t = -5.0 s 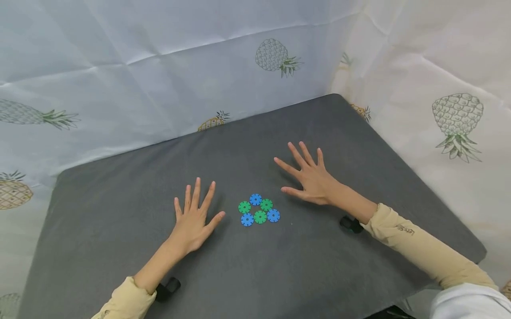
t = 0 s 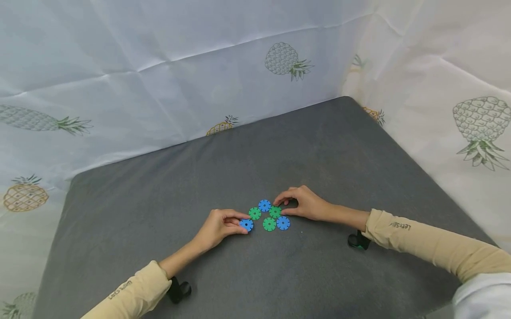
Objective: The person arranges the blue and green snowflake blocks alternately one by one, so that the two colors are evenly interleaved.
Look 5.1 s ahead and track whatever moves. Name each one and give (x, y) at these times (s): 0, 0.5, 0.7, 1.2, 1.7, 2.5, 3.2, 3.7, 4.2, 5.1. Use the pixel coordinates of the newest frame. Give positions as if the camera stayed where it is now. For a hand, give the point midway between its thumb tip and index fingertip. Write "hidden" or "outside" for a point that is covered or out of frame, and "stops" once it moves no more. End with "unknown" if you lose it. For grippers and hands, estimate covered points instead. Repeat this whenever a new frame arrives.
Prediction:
blue snowflake block: (247, 225) (236, 206) (230, 199) (222, 182) (215, 172) (215, 177) stops
left hand: (248, 229) (236, 209) (231, 201) (222, 183) (214, 173) (216, 177) stops

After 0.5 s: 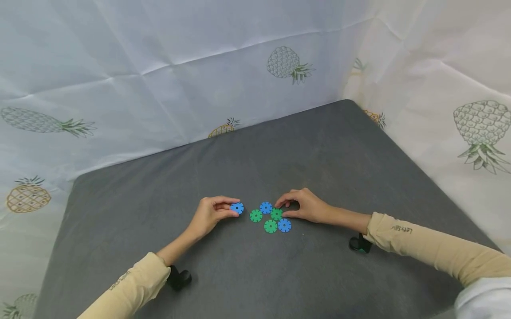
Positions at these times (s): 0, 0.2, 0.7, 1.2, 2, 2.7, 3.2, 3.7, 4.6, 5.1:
blue snowflake block: (237, 208) (231, 201) (224, 184) (217, 175) (217, 179) stops
left hand: (238, 211) (232, 203) (224, 185) (216, 175) (217, 179) stops

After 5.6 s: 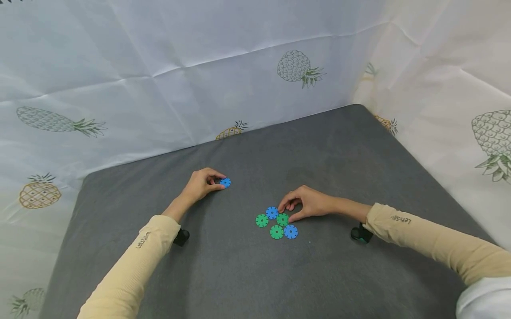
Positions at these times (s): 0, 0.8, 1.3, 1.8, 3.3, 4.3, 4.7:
green snowflake block: (283, 220) (283, 220) (283, 220) (283, 220) (284, 218) (281, 205) (276, 196)
right hand: (285, 219) (285, 220) (284, 220) (283, 219) (283, 223) (281, 209) (278, 198)

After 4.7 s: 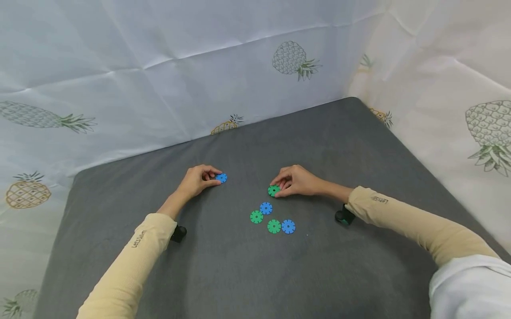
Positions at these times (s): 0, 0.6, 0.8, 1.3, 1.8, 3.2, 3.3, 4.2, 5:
green snowflake block: (274, 191) (262, 180) (257, 176) (247, 172) (239, 172) (233, 174) stops
right hand: (275, 192) (261, 181) (257, 179) (246, 174) (237, 173) (233, 175) (233, 175) (232, 175) (240, 173)

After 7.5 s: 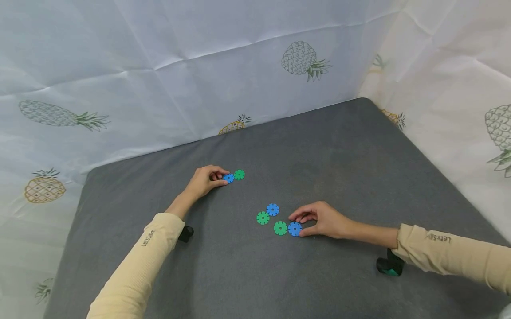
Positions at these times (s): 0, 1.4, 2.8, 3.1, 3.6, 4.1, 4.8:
blue snowflake block: (295, 229) (297, 228) (291, 209) (288, 203) (281, 196) (275, 190) (269, 180)
right hand: (296, 230) (295, 234) (291, 213) (288, 207) (281, 199) (275, 193) (268, 182)

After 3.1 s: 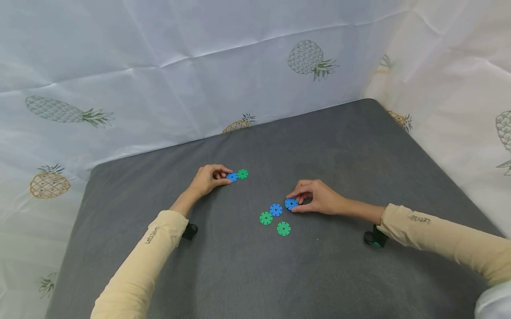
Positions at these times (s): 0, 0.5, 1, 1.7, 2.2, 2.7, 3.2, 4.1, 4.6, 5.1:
blue snowflake block: (291, 204) (285, 197) (279, 190) (273, 180) (267, 174) (261, 171) (255, 170) stops
right hand: (292, 207) (285, 200) (278, 193) (272, 182) (265, 176) (258, 172) (252, 170) stops

